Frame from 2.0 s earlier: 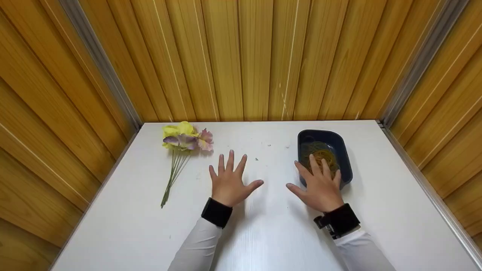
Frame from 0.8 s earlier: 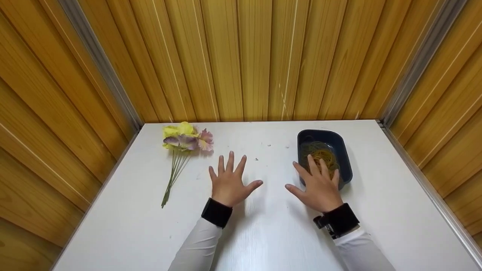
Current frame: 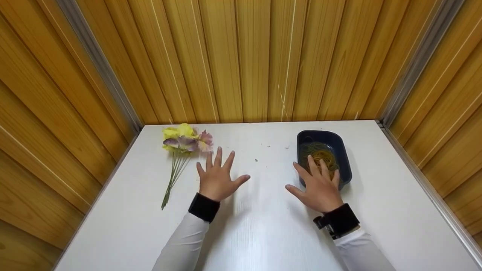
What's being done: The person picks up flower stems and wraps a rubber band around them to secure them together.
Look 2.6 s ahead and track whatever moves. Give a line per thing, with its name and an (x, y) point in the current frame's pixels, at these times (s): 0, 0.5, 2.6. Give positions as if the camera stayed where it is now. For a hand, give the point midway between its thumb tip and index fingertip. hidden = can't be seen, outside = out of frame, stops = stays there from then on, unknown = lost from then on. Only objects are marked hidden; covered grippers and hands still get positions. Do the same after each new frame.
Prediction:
left hand: (245, 166) (201, 155) (185, 139)

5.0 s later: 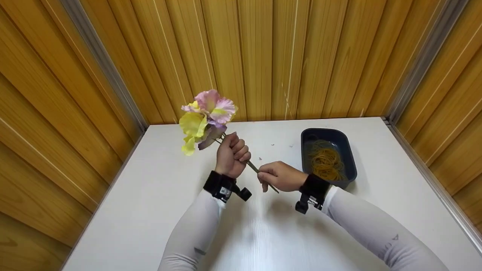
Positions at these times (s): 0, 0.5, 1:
bunch of yellow, pink and purple flowers: (212, 129) (203, 140) (199, 146)
left hand: (237, 143) (228, 152) (223, 156)
right hand: (264, 182) (287, 160) (324, 160)

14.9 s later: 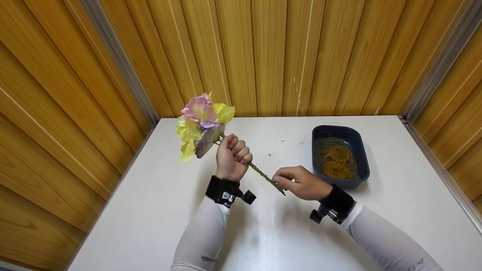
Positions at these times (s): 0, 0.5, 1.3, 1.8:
bunch of yellow, pink and purple flowers: (209, 129) (214, 128) (225, 118) (227, 122)
thin yellow rubber band: (266, 178) (264, 173) (267, 172) (225, 182)
left hand: (236, 145) (242, 142) (266, 157) (233, 165)
right hand: (279, 185) (277, 188) (276, 183) (311, 148)

